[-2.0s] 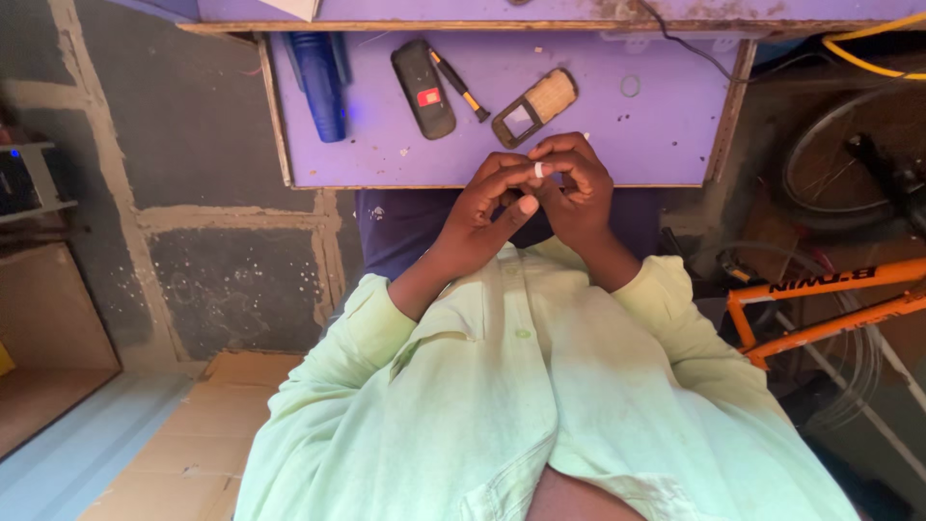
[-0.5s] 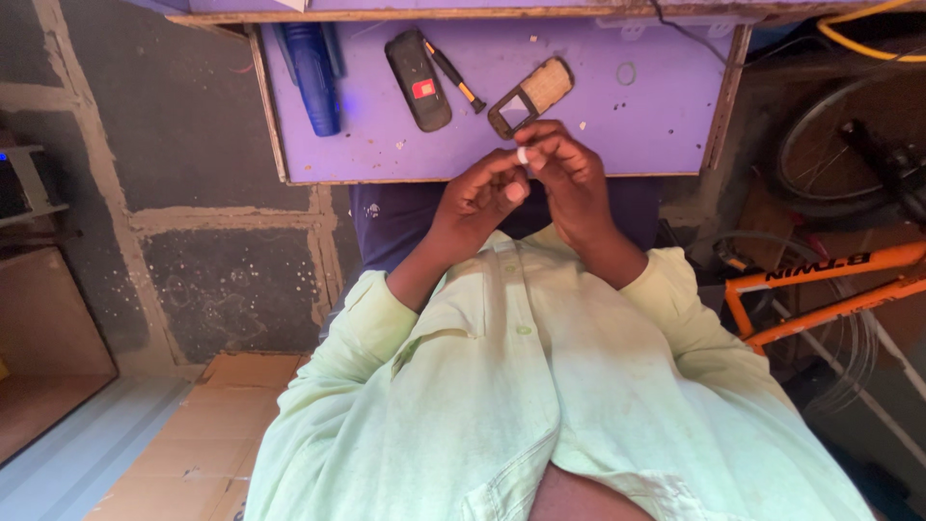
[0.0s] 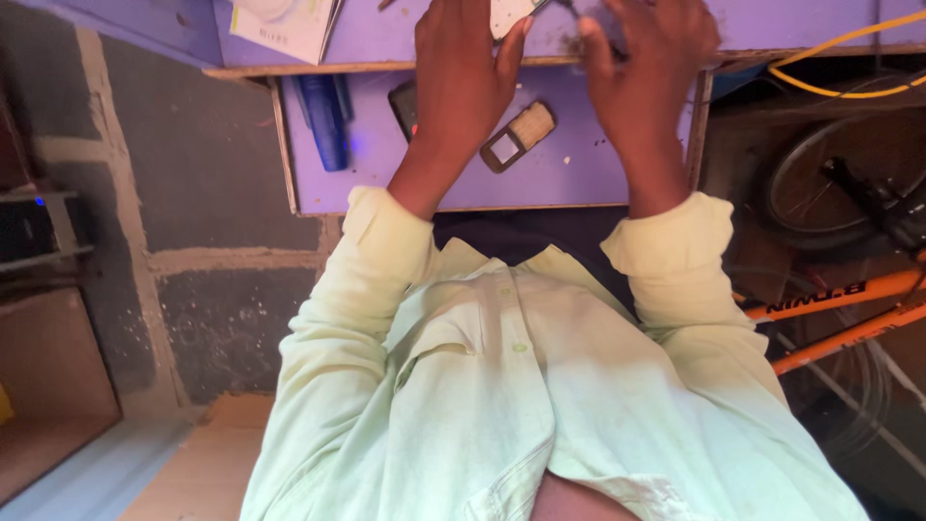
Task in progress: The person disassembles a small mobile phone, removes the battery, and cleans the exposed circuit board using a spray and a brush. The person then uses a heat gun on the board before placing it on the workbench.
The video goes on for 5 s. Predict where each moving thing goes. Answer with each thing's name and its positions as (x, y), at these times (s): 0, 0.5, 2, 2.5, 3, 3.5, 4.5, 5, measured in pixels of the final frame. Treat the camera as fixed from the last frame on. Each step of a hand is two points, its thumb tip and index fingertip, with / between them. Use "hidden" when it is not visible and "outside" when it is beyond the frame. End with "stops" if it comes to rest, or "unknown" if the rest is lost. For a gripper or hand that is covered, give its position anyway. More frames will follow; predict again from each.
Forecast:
small keypad phone without cover: (512, 14) outside (563, 99) (575, 106) (579, 140) (572, 150) (527, 152) (528, 152)
thin black charging cable: (570, 9) (714, 96) hidden (716, 74) (682, 105) (683, 103) (654, 128) (645, 116)
left hand: (526, 24)/outside (549, 12)/outside (538, 82)/(556, 111) (547, 107)/(553, 121) (569, 163)/(557, 157) (563, 171)/(559, 167) (513, 172)/(509, 150) (514, 171)/(503, 161)
right hand: (592, 42)/(608, 6) (586, 17)/outside (545, 137)/(622, 43) (544, 150)/(659, 45) (557, 154)/(656, 95) (546, 176)/(659, 103) (513, 218)/(614, 111) (501, 206)/(611, 108)

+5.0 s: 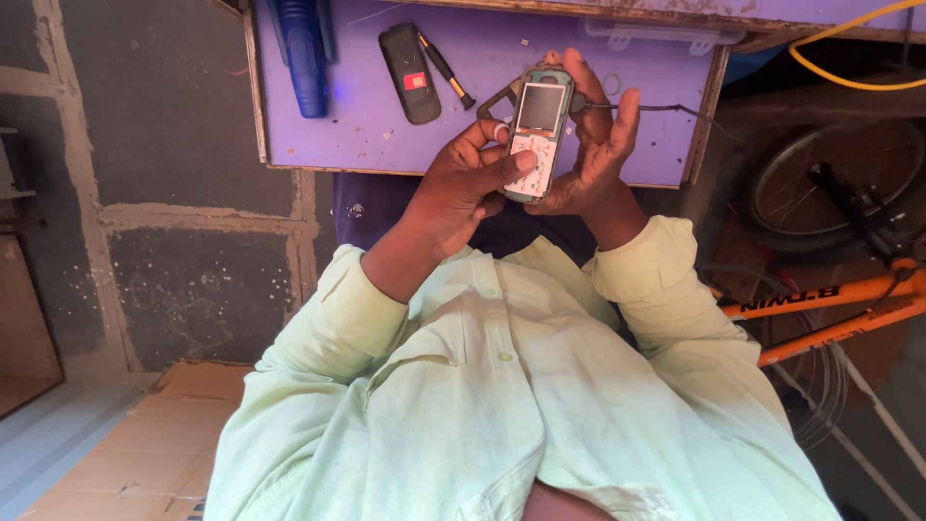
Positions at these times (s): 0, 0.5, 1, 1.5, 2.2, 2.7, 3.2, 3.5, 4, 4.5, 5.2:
small keypad phone without cover: (538, 136) (533, 141) (526, 137) (527, 137) (529, 135) (527, 136) (521, 138) (522, 141) (527, 137) (526, 137) (511, 121)
thin black charging cable: (668, 107) (669, 114) (668, 103) (660, 97) (663, 91) (663, 101) (657, 109) (659, 106) (662, 101) (663, 96) (650, 76)
left hand: (523, 156)/(510, 145) (519, 162)/(509, 134) (511, 152)/(514, 126) (515, 156)/(510, 130) (517, 156)/(511, 129) (517, 157)/(513, 127) (510, 156)/(507, 127) (515, 157)/(512, 135) (516, 157)/(514, 134) (515, 156)/(514, 133) (499, 143)/(488, 123)
right hand: (504, 192)/(634, 95) (512, 164)/(634, 91) (503, 182)/(624, 81) (497, 190)/(620, 85) (505, 201)/(618, 91) (512, 199)/(618, 90) (520, 189)/(614, 88) (498, 187)/(608, 92) (511, 203)/(613, 89) (518, 195)/(614, 90) (517, 169)/(605, 78)

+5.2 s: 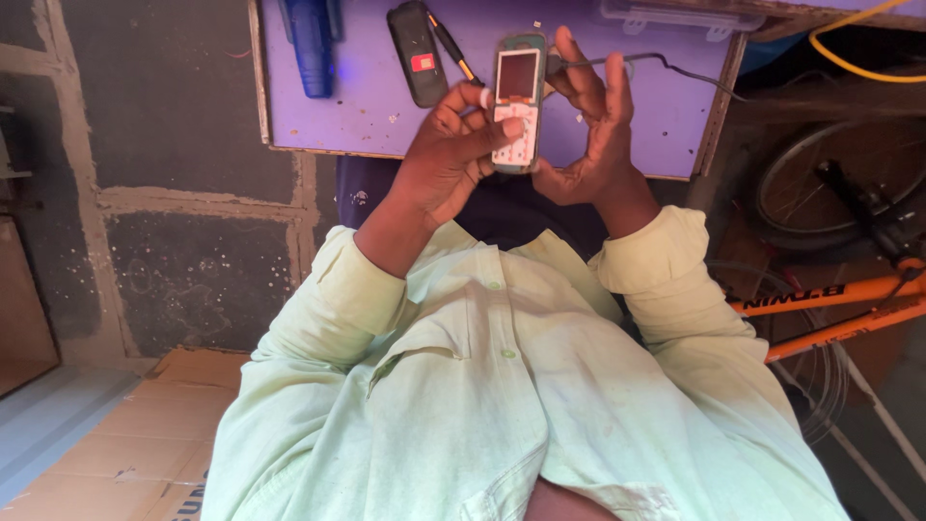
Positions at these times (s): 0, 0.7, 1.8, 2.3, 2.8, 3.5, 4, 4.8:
small keypad phone without cover: (518, 104) (521, 106) (542, 119) (545, 117) (539, 111) (547, 121) (549, 124) (540, 130)
thin black charging cable: (661, 59) (677, 96) (687, 117) (689, 132) (691, 124) (693, 134) (698, 130) (706, 134)
left hand: (506, 127)/(494, 107) (518, 131)/(492, 104) (533, 144)/(511, 116) (534, 137)/(513, 119) (522, 127)/(509, 120) (529, 132)/(520, 125) stops
right hand: (523, 156)/(616, 60) (506, 144)/(560, 43) (537, 157)/(572, 54) (527, 153)/(574, 50) (532, 151)/(567, 48) (528, 151)/(567, 52) (538, 152)/(571, 57) (542, 160)/(556, 58)

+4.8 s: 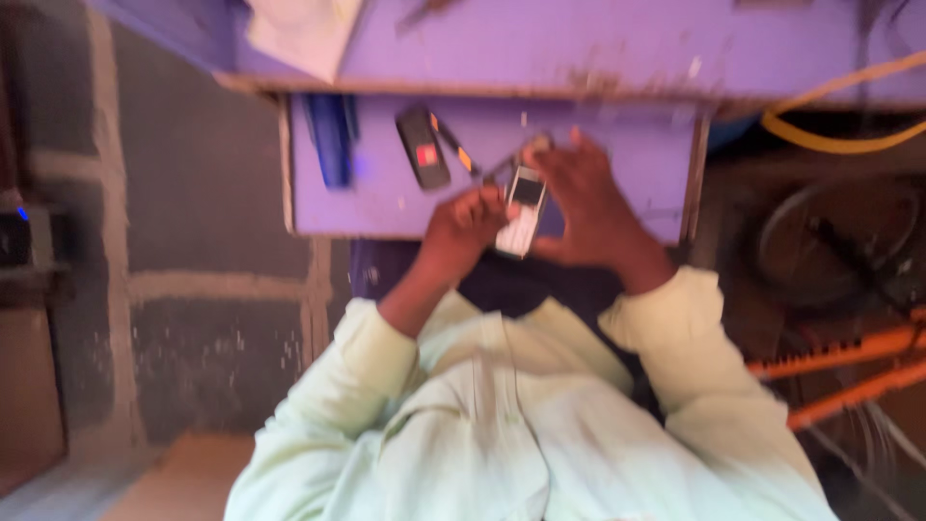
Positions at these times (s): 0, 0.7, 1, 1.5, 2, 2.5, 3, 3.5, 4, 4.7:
small keypad phone without cover: (522, 211) (530, 223) (532, 221) (531, 218) (530, 217) (530, 214) (528, 199) (544, 247) (542, 314) (522, 239)
thin black charging cable: (659, 212) (665, 216) (669, 208) (661, 208) (663, 203) (651, 191) (638, 156) (671, 255) stops
left hand: (512, 215)/(508, 207) (524, 234)/(530, 212) (523, 234)/(528, 210) (522, 237)/(528, 206) (520, 235)/(527, 206) (522, 232)/(529, 204) (518, 217)/(527, 192) (534, 260)/(537, 231) (535, 330)/(538, 298) (519, 248)/(521, 220)
right hand: (526, 237)/(528, 156) (520, 251)/(532, 164) (519, 249)/(537, 165) (517, 238)/(536, 162) (513, 242)/(530, 162) (508, 233)/(532, 160) (504, 204)/(525, 135) (533, 277)/(554, 208) (529, 334)/(552, 273) (512, 276)/(532, 201)

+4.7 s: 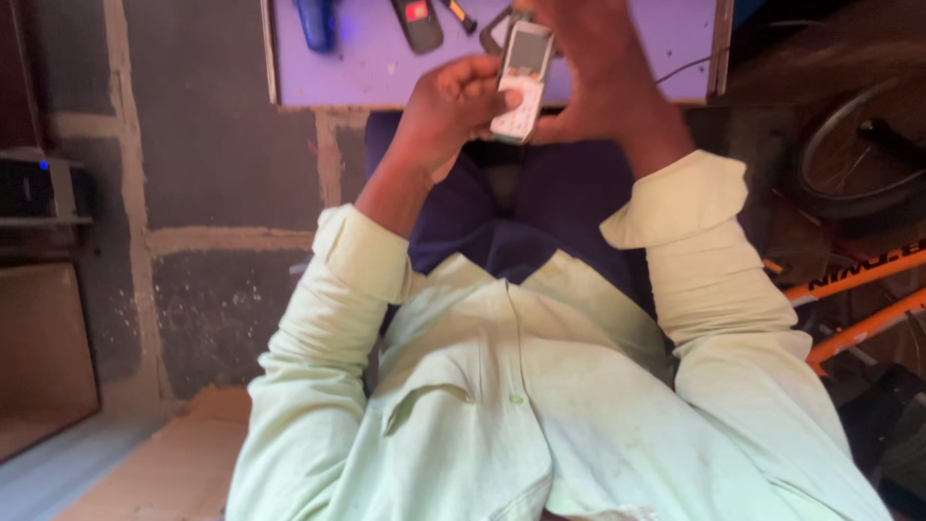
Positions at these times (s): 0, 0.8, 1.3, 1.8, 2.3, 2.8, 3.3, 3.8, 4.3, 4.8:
thin black charging cable: (690, 65) (634, 61) (638, 56) (647, 57) (664, 57) (653, 62) (654, 61) (646, 64) stops
left hand: (518, 95)/(521, 68) (510, 110)/(515, 83) (510, 112)/(515, 85) (511, 111)/(516, 83) (516, 116)/(520, 89) (515, 115)/(520, 88) (513, 114)/(517, 86) stops
right hand: (511, 127)/(528, 14) (499, 110)/(515, 19) (502, 112)/(521, 24) (504, 113)/(523, 26) (507, 119)/(528, 25) (506, 116)/(525, 30) (506, 114)/(524, 26) (501, 114)/(520, 29) stops

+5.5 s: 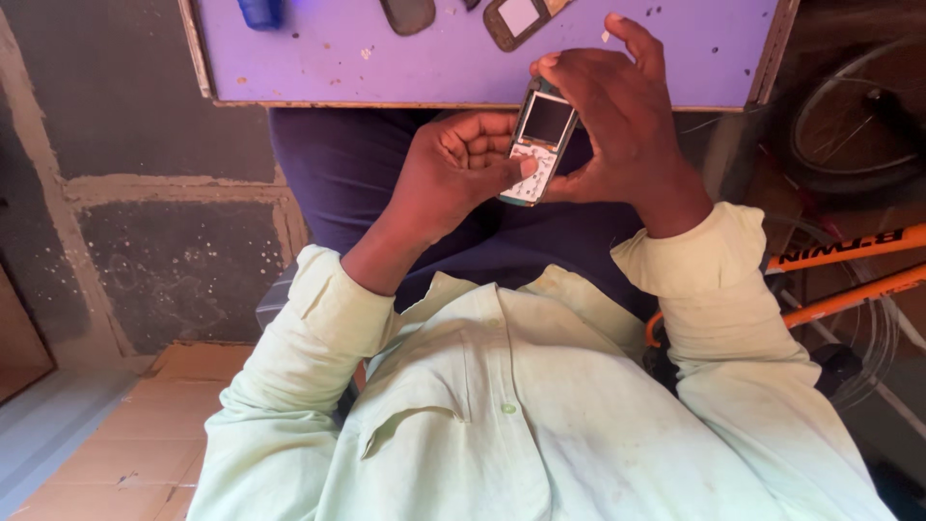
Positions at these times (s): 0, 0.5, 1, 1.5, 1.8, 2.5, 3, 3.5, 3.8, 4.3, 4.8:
small keypad phone without cover: (538, 143) (535, 151) (532, 159) (533, 165) (536, 165) (529, 164) (528, 160) (534, 148) (538, 141) (537, 143) (531, 148)
thin black charging cable: (700, 124) (720, 130) (739, 136) (745, 145) (748, 147) hidden hidden (714, 139) (718, 132) (705, 139) (705, 131)
left hand: (530, 164)/(536, 125) (527, 170)/(534, 130) (524, 179)/(529, 139) (526, 182)/(529, 144) (527, 184)/(531, 146) (525, 177)/(525, 145) (526, 171)/(506, 174) (528, 168)/(533, 130) (528, 163)/(531, 123) (530, 163)/(533, 128) (534, 159)/(541, 130)
right hand: (517, 157)/(550, 68) (515, 179)/(542, 74) (515, 190)/(539, 84) (517, 195)/(542, 90) (518, 198)/(544, 90) (520, 200)/(535, 91) (516, 200)/(537, 100) (511, 177)/(540, 78) (515, 170)/(550, 70) (515, 171)/(548, 75) (518, 169)/(543, 79)

